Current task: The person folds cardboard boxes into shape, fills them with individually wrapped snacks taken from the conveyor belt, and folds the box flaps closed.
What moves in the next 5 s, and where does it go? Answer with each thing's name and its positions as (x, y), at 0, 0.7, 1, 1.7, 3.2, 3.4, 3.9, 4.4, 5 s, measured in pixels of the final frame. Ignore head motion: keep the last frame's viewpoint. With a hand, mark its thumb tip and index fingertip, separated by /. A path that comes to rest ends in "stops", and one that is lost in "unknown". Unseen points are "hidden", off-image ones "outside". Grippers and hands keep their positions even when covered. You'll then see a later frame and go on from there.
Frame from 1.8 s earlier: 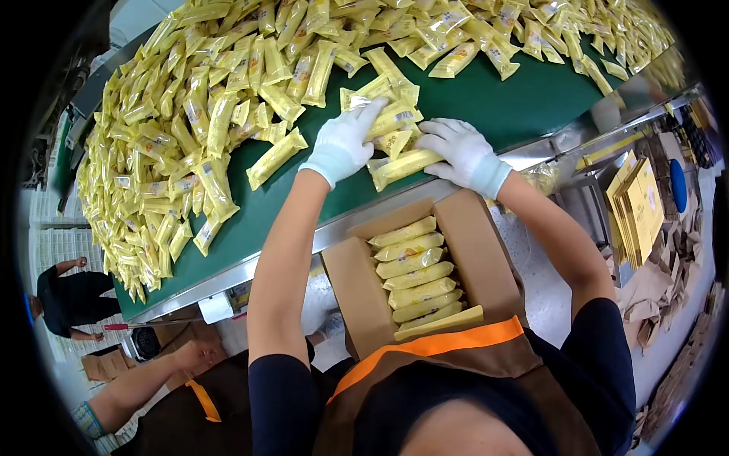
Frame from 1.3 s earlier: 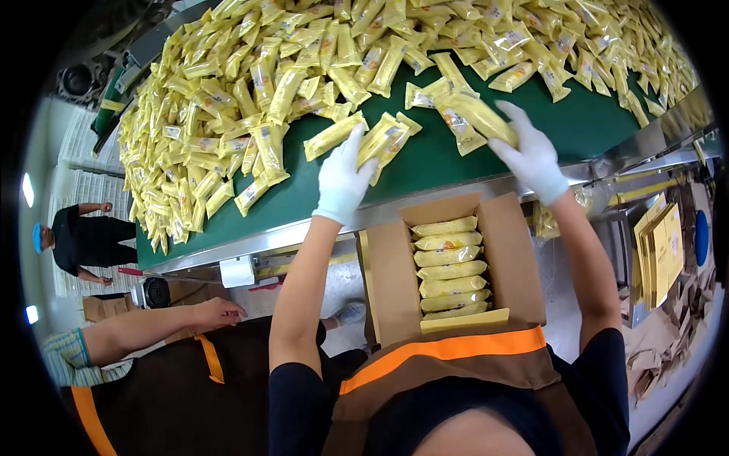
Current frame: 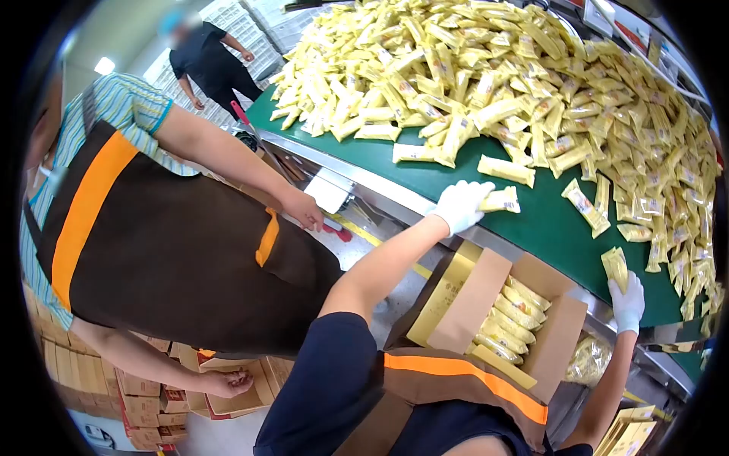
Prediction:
bunch of yellow wrapped snacks: (497, 201) (505, 217) (503, 217) (505, 218) (511, 194) (507, 205) (525, 225) (557, 312) hidden
bunch of yellow wrapped snacks: (616, 269) (606, 254) (606, 243) (601, 263) (606, 255) (604, 268) (496, 332) (502, 355) hidden
left hand: (482, 215)/(490, 187) (491, 234)/(501, 197) (491, 238)/(503, 199) (492, 238)/(502, 199) (488, 205)/(506, 179) (491, 217)/(511, 188) (511, 201)/(542, 214) (536, 312)/(570, 297) (519, 336)/(536, 316)
right hand: (617, 285)/(628, 273) (604, 273)/(625, 237) (599, 273)/(620, 236) (593, 288)/(614, 253) (603, 270)/(619, 237) (597, 280)/(615, 247) (488, 359)/(492, 329) (513, 385)/(519, 371) (528, 382)/(526, 362)

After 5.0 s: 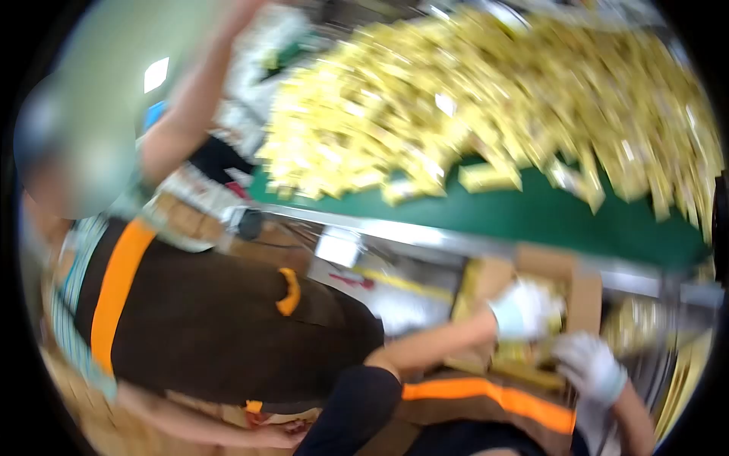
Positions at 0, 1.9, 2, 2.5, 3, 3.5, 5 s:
stack of flat yellow cartons: (459, 325) (459, 325) (459, 325) (516, 347) (514, 343) (502, 377) (502, 377)
yellow printed cardboard box: hidden hidden hidden (519, 343) (517, 338) (518, 330) (538, 317)
left hand: (542, 330)/(554, 306) (519, 312)/(525, 295) (519, 312)/(524, 294) (467, 315)/(465, 296) (462, 311)/(457, 291) (456, 300)/(464, 279) (467, 283)/(472, 255)

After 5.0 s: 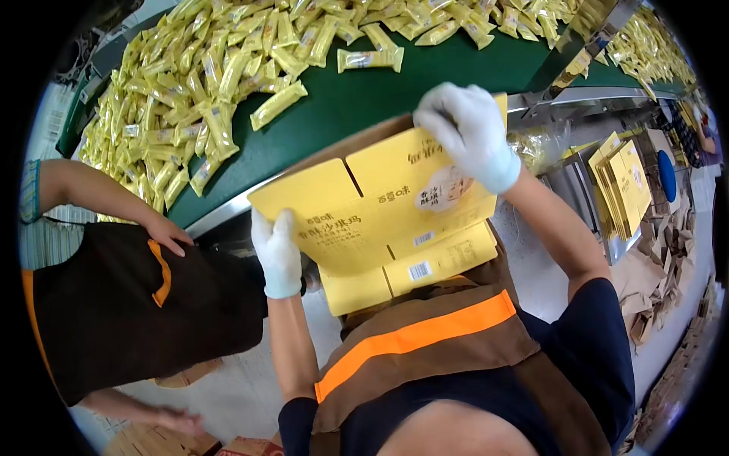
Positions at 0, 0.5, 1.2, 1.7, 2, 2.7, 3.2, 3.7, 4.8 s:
stack of flat yellow cartons: (410, 271) (383, 216) (395, 229) (414, 243) (462, 176) stops
yellow printed cardboard box: (382, 194) (384, 212) (390, 217) (410, 226) (404, 219) (362, 211) (365, 183) (418, 224) (407, 211)
left hand: (285, 212)/(275, 182) (242, 199)/(244, 179) (298, 269)/(287, 244) (306, 255)/(300, 242) (335, 244)/(324, 223) (288, 259)/(281, 225) (289, 236)/(277, 208) (352, 338)/(406, 278) (297, 214)/(273, 183)
right hand: (418, 117)/(433, 115) (475, 119)/(464, 90) (503, 213)/(497, 175) (478, 197)/(475, 184) (471, 193)/(467, 171) (476, 183)/(492, 134) (445, 155)/(462, 152) (428, 243)/(422, 221) (397, 302)/(398, 278)

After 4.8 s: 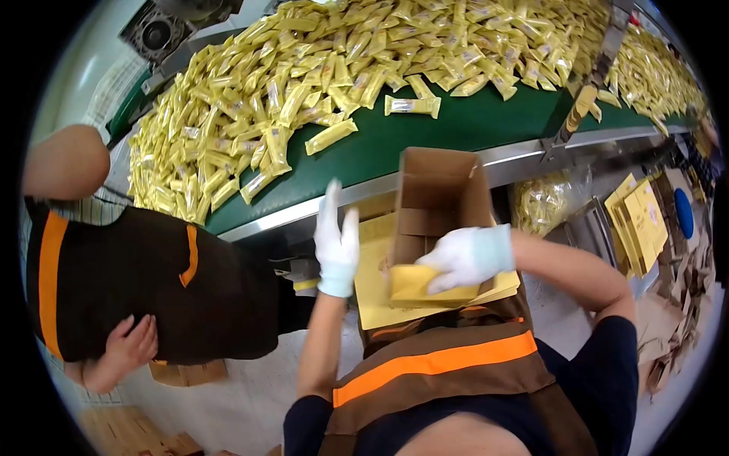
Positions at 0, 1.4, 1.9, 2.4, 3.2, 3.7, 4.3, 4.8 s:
yellow printed cardboard box: (442, 228) (420, 239) stops
bunch of yellow wrapped snacks: hidden hidden (327, 154) (384, 154) (361, 150) (364, 162) (364, 152) (360, 148)
bunch of yellow wrapped snacks: hidden hidden (365, 154) (420, 148) (468, 116) (404, 136) (428, 89) (427, 118)
left hand: (352, 211)/(335, 183) (339, 134)/(328, 127) (326, 163)/(319, 145) (377, 169)/(379, 147) (362, 164)/(352, 138) (358, 179)/(354, 152) (359, 174)/(355, 147) (362, 170)/(344, 139)
right hand: (433, 293)/(434, 277) (392, 105)/(389, 90) (390, 153)/(393, 140) (433, 151)/(431, 135) (471, 128)/(477, 107) (414, 154)/(414, 127) (415, 85)/(423, 89) (436, 133)/(437, 107)

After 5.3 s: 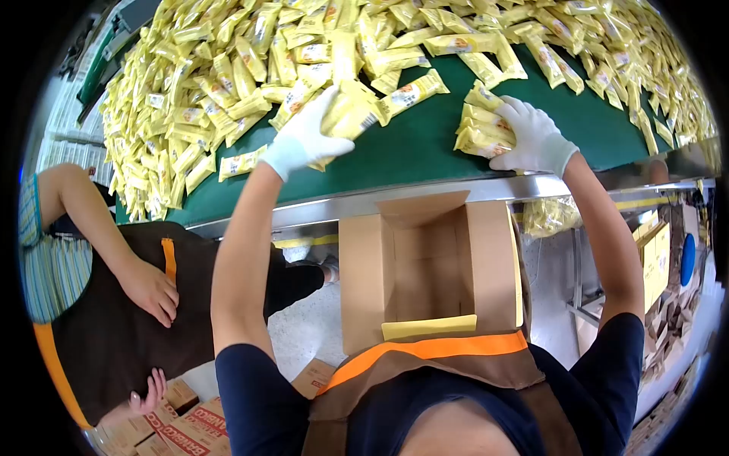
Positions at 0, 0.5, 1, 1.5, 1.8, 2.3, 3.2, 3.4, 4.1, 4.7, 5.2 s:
bunch of yellow wrapped snacks: (347, 116) (372, 134) (347, 150) (422, 244) (442, 249) (420, 235) (423, 244) stops
bunch of yellow wrapped snacks: (484, 125) (494, 141) (517, 138) (404, 309) (407, 319) (421, 296) stops
bunch of yellow wrapped snacks: hidden hidden hidden hidden hidden hidden (358, 144) (348, 122) (339, 148) (444, 153) (428, 110)
bunch of yellow wrapped snacks: hidden hidden hidden hidden hidden hidden (426, 156) (479, 117) (515, 142) (447, 113) (507, 129)
left hand: (352, 150)/(337, 88) (370, 167)/(360, 99) (344, 189)/(337, 119) (396, 283)/(429, 218) (422, 267)/(448, 227) (428, 269)/(441, 254) (346, 172)/(348, 137) (333, 148)/(333, 108) (329, 164)/(327, 129) (422, 180)/(430, 133) (437, 125)/(413, 97)
right hand: (498, 162)/(496, 107) (504, 171)/(493, 111) (524, 167)/(521, 108) (414, 302)/(387, 289) (420, 326)/(396, 303) (405, 320)/(394, 307) (435, 181)/(446, 150) (474, 144)/(491, 123) (518, 165)/(526, 129) (462, 135)/(449, 104) (513, 153)/(517, 110)

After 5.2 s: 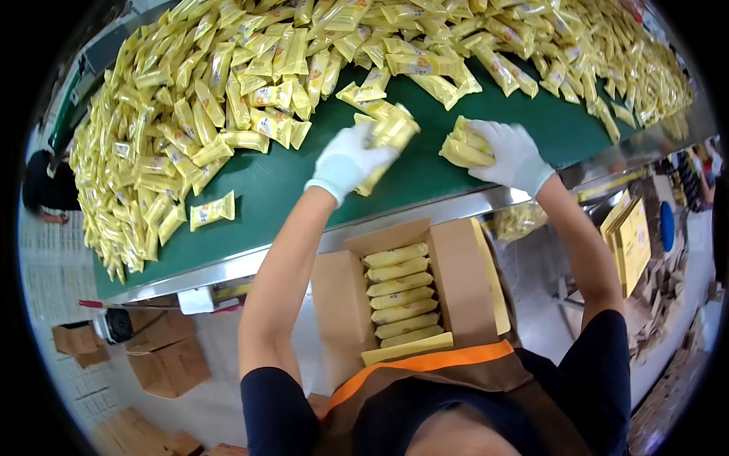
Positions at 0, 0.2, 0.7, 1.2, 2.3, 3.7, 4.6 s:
bunch of yellow wrapped snacks: (387, 139) (393, 173) (352, 179) (301, 194) (239, 206) (399, 260) (400, 263)
bunch of yellow wrapped snacks: (467, 146) (477, 143) (354, 104) (389, 138) (386, 162) (416, 327) (411, 319)
yellow wrapped snack: hidden hidden hidden hidden hidden (420, 57) (434, 182)
yellow wrapped snack: hidden hidden hidden hidden hidden (371, 83) (365, 113)
left hand: (397, 154)/(371, 128) (383, 207)/(375, 164) (341, 216)/(313, 170) (290, 244)/(264, 183) (248, 227)/(213, 185) (415, 320)/(441, 273) (349, 135)/(352, 105)
right hand: (475, 169)/(474, 126) (480, 169)/(482, 128) (330, 111)/(338, 92) (381, 167)/(386, 128) (401, 187)/(376, 129) (432, 65)/(436, 47) (445, 193)/(447, 162)

